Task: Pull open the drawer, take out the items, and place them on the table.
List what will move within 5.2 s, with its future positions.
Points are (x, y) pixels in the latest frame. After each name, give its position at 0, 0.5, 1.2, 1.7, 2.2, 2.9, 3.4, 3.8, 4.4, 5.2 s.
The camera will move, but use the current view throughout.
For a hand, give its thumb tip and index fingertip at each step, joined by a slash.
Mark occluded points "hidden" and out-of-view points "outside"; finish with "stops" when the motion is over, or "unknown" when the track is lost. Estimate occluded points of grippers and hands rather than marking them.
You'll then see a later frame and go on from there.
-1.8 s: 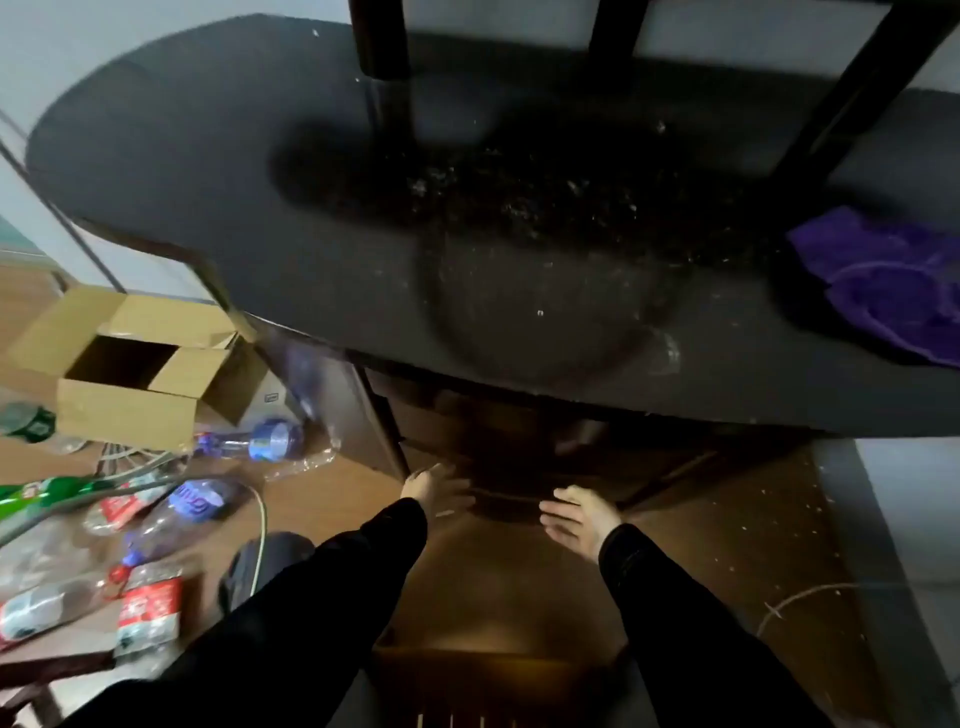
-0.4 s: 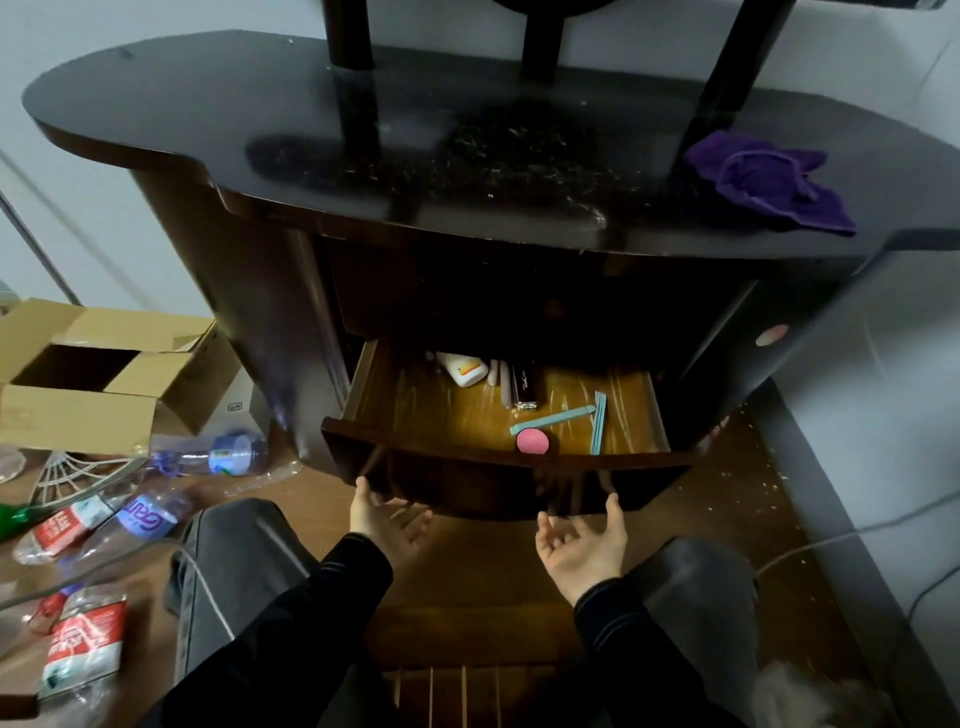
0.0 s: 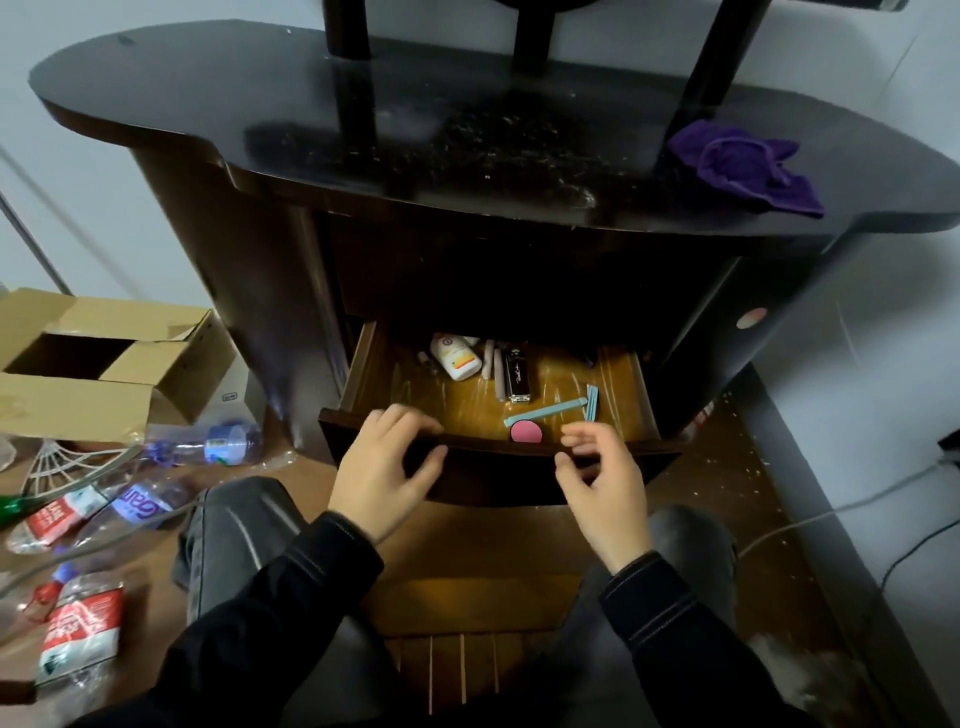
dark wooden drawer: (502, 416) (496, 424) (495, 482) (503, 461) stops
white bottle with red cap: (454, 356) (454, 356) (454, 356) (454, 356) (455, 410) (453, 417) (448, 424) (461, 417) (417, 287) (393, 120)
black and silver stapler: (518, 375) (518, 375) (518, 375) (518, 375) (519, 432) (530, 419) (524, 419) (524, 401) (548, 208) (487, 108)
left hand: (442, 446)/(443, 435) (455, 487)/(438, 472) (452, 582)/(428, 564) (491, 469)/(470, 483) (453, 418)/(447, 417) (464, 417)/(427, 399) (459, 418)/(431, 401) (479, 412)/(460, 397) (448, 265)/(426, 247) (401, 72)/(362, 21)
right hand: (559, 455)/(561, 434) (525, 494)/(535, 477) (525, 588)/(531, 565) (533, 509)/(534, 512) (503, 439)/(531, 406) (515, 423)/(528, 409) (513, 423)/(531, 393) (516, 412)/(529, 411) (554, 235)/(550, 203) (481, 88)/(499, 114)

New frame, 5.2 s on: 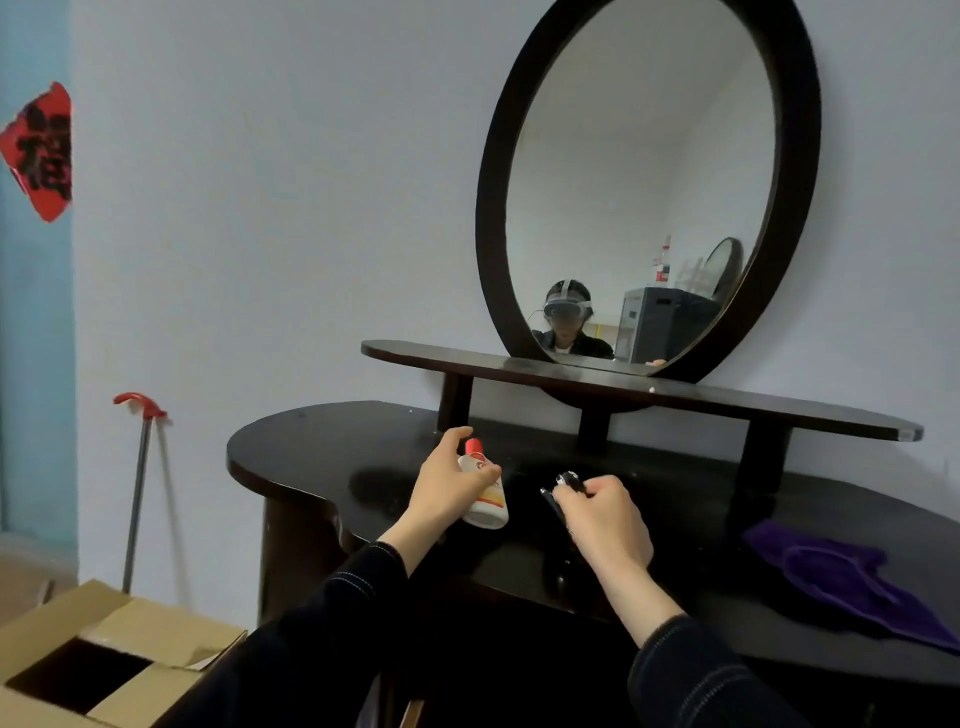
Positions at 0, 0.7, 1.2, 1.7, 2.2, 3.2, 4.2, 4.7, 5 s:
white bottle with red cap: (480, 489) (484, 494) (488, 483) (475, 484) (462, 481) stops
black and silver stapler: (564, 495) (520, 502) (510, 491) (511, 482) stops
left hand: (495, 464)/(470, 427) (494, 482)/(493, 480) (487, 477)/(489, 474) (463, 478)/(478, 472) outside outside outside outside outside
right hand: (560, 482)/(574, 500) (524, 518)/(523, 483) (517, 502)/(506, 477) (539, 515)/(548, 472) outside outside outside outside outside

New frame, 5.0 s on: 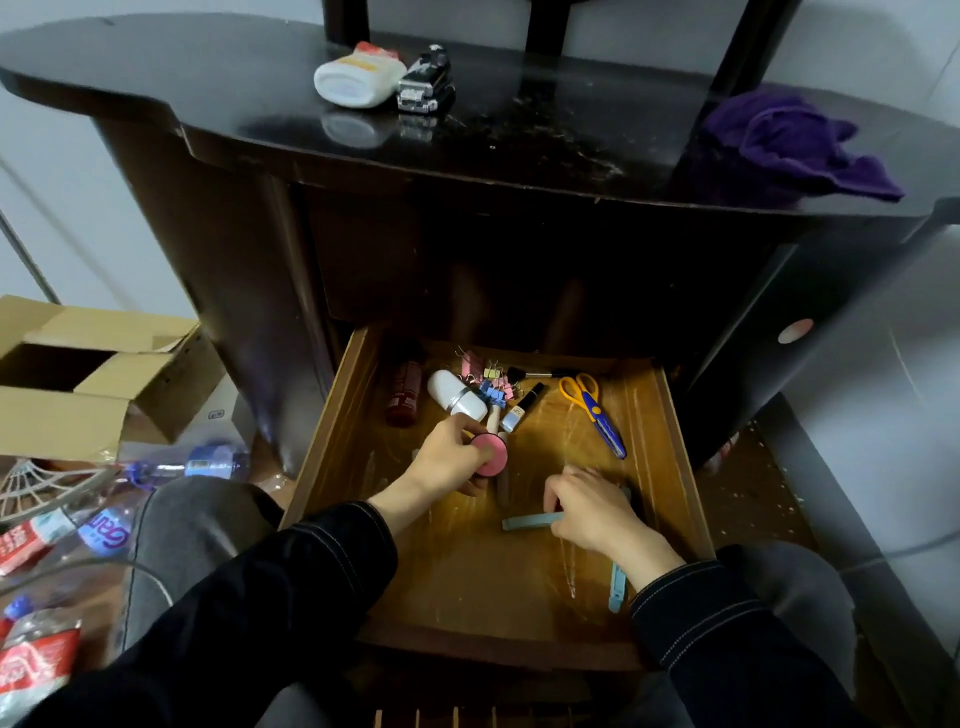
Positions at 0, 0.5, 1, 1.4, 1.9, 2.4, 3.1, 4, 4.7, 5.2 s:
round black jar with pink top: (487, 455) (462, 401) (402, 39) (409, 84) (417, 102) stops
flat pale green stick: (546, 519) (545, 410) outside (536, 82) (528, 76) (468, 102) stops
light blue utility knife: (619, 573) (619, 573) hidden hidden hidden hidden (619, 573) (525, 451) (453, 390) (459, 394)
pair of beige pens: (497, 428) (497, 428) (497, 428) (497, 428) (497, 428) (497, 428) (497, 428) (497, 428) (469, 434) (480, 439)
left hand: (488, 445)/(482, 433) (463, 404)/(468, 374) (414, 64)/(417, 27) (430, 93)/(408, 62) (442, 109)/(423, 83) (421, 125)/(375, 29) (505, 474)/(508, 487) (530, 469)/(532, 474) (465, 409)/(468, 414) (468, 413)/(471, 418)
right hand: (552, 516)/(545, 501) (549, 423)/(551, 419) (539, 79)/(540, 75) (525, 76)/(544, 46) (508, 111)/(523, 98) (539, 113)/(541, 100) (592, 500)/(607, 487) (554, 455)/(558, 455) (477, 447)/(496, 411) (491, 458)/(506, 428)

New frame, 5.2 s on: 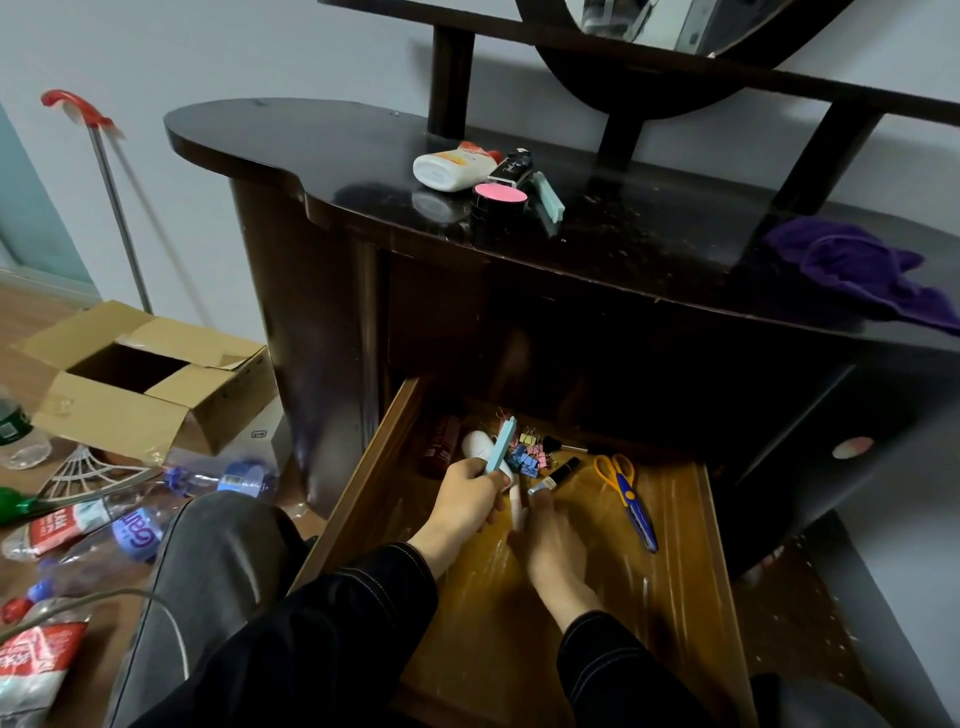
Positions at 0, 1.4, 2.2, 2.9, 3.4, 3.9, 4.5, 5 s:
light blue utility knife: (497, 456) (504, 115) (485, 118) (488, 124) (494, 138) (590, 163) (613, 211) (574, 203)
pair of beige pens: (518, 507) (641, 300) (577, 216) (580, 192) (560, 193) stops
left hand: (501, 476)/(504, 482) (521, 153)/(521, 179) (498, 137)/(509, 150) (508, 135)/(512, 153) (493, 139)/(525, 149) (580, 174)/(583, 172) (517, 132)/(521, 151) (515, 201)/(519, 190)
right hand: (516, 526)/(536, 497) (619, 286)/(619, 278) (606, 176)/(630, 171) (585, 192)/(590, 211) (574, 201)/(568, 191) (595, 133)/(568, 165) (638, 199)/(624, 187) (582, 218)/(570, 197)

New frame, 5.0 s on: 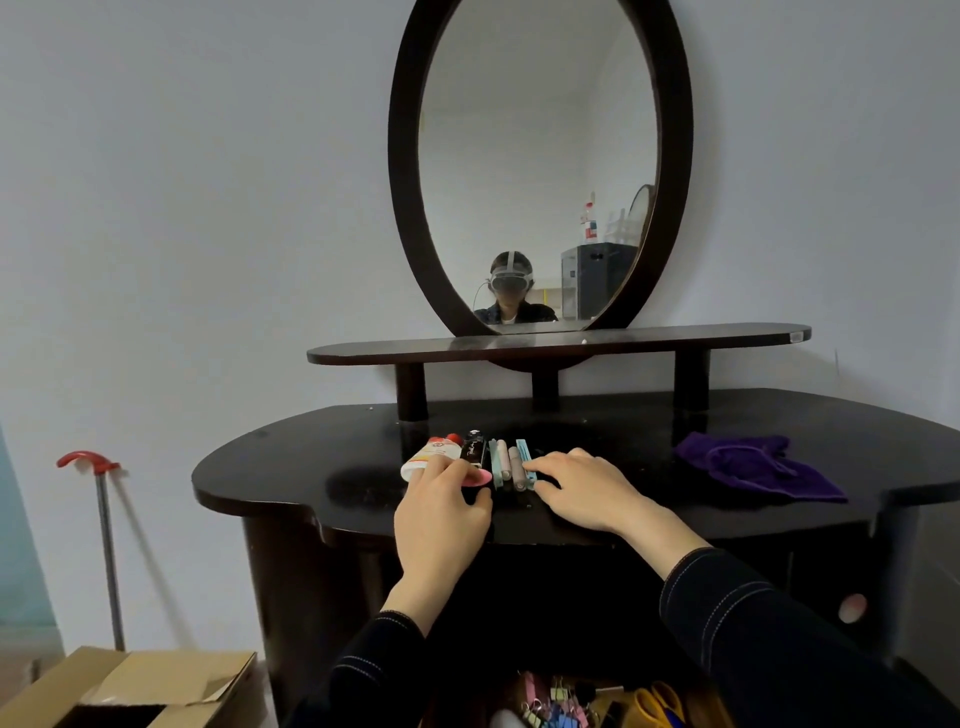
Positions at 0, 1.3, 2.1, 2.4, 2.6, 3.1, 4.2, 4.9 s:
blue and orange scissors: (660, 708) (660, 708) outside outside outside (520, 690) (517, 709) (501, 473)
small clear bottle with white cap: hidden hidden hidden hidden hidden outside (617, 638) (505, 519)
left hand: (483, 486)/(484, 477) outside outside outside outside (511, 722)/(502, 714) outside (515, 476)/(521, 502)
right hand: (536, 477)/(522, 459) outside outside/(666, 712) outside outside/(611, 726) outside (613, 642)/(614, 628) (572, 469)/(563, 466)

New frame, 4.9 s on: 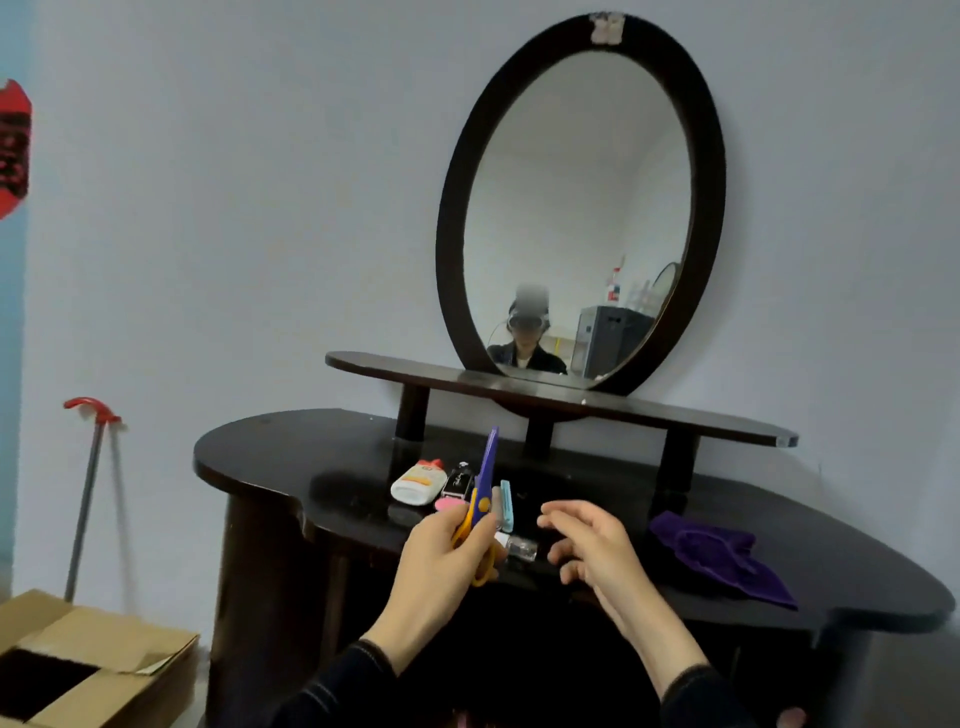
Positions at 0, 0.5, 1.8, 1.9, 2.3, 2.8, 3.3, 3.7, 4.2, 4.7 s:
blue and orange scissors: (483, 507) (550, 475) (542, 513) stops
left hand: (496, 513)/(496, 538) (558, 486)/(554, 491) (457, 709)/(465, 692) outside outside outside outside outside outside outside
right hand: (548, 518)/(540, 513) (562, 507)/(554, 521) outside/(533, 692) outside outside outside outside outside outside outside

